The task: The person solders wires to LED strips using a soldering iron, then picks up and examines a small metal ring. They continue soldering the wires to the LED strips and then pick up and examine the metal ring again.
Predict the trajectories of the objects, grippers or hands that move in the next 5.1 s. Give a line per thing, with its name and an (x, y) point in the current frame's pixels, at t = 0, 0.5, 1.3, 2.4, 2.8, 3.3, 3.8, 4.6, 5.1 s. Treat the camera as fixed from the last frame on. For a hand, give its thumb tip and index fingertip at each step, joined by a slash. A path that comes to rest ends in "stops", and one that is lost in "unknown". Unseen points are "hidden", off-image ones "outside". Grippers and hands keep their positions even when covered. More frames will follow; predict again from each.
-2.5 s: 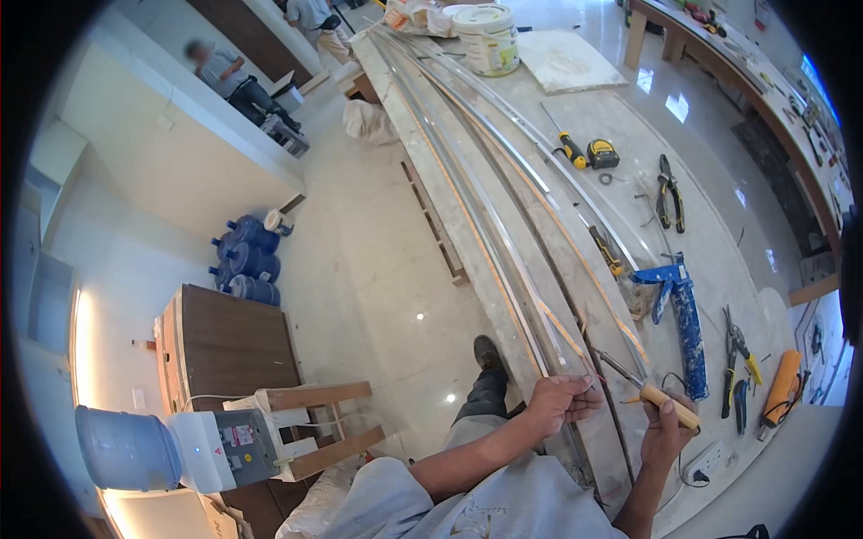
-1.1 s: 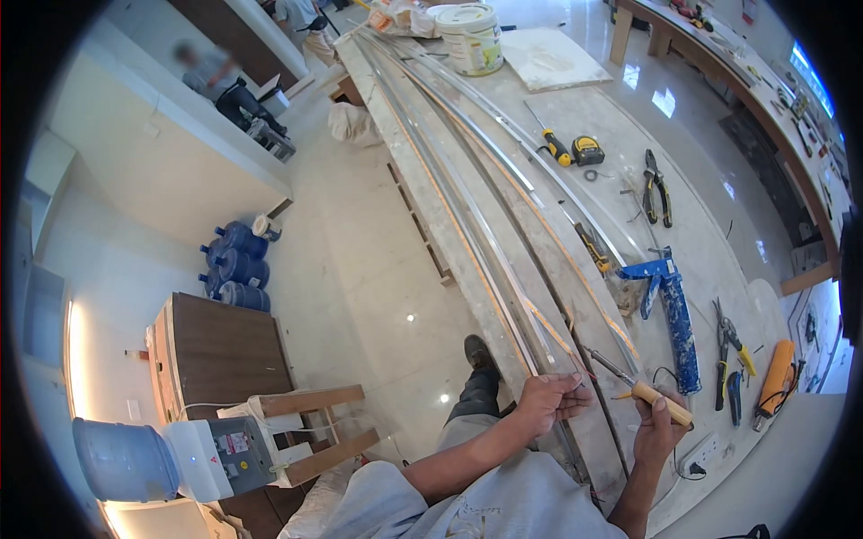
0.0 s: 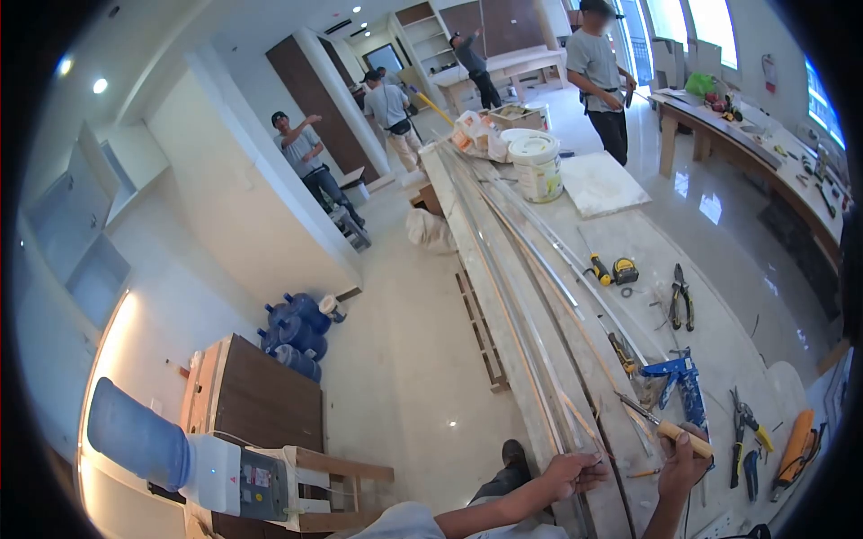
soldering iron with wooden handle: (665, 427) (664, 433) (667, 439) (669, 441) (658, 441) (639, 449) (638, 451) stops
right hand: (684, 431)/(686, 423) (685, 437)/(687, 427) (690, 441)/(691, 431) (689, 447)/(693, 435) (682, 438)/(680, 434) (653, 447)/(656, 443) (651, 449)/(653, 445) (648, 460)/(653, 452) (647, 461)/(652, 453)

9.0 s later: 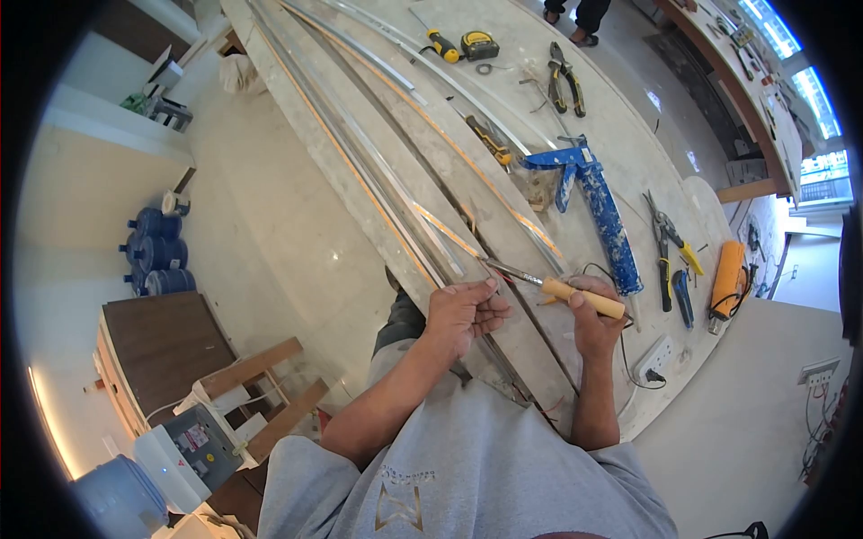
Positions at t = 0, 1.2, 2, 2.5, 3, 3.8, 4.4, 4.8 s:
soldering iron with wooden handle: (552, 286) (550, 286) (554, 286) (550, 288) (549, 288) (557, 284) (565, 278) (581, 274)
thin solder wire: (489, 276) (488, 276) (488, 277) (488, 277) (487, 276) (489, 277) (493, 283) (455, 337)
left hand: (492, 278)/(495, 283) (492, 277)/(495, 284) (492, 277)/(495, 285) (492, 277)/(495, 284) (492, 278)/(495, 285) (493, 277)/(495, 284) (494, 283)/(495, 291) (453, 334)/(455, 337)
right hand: (574, 292)/(573, 281) (575, 289)/(571, 279) (576, 289)/(573, 280) (572, 292)/(570, 281) (570, 294)/(570, 282) (578, 291)/(576, 278) (591, 286)/(589, 275) (614, 282)/(607, 272)

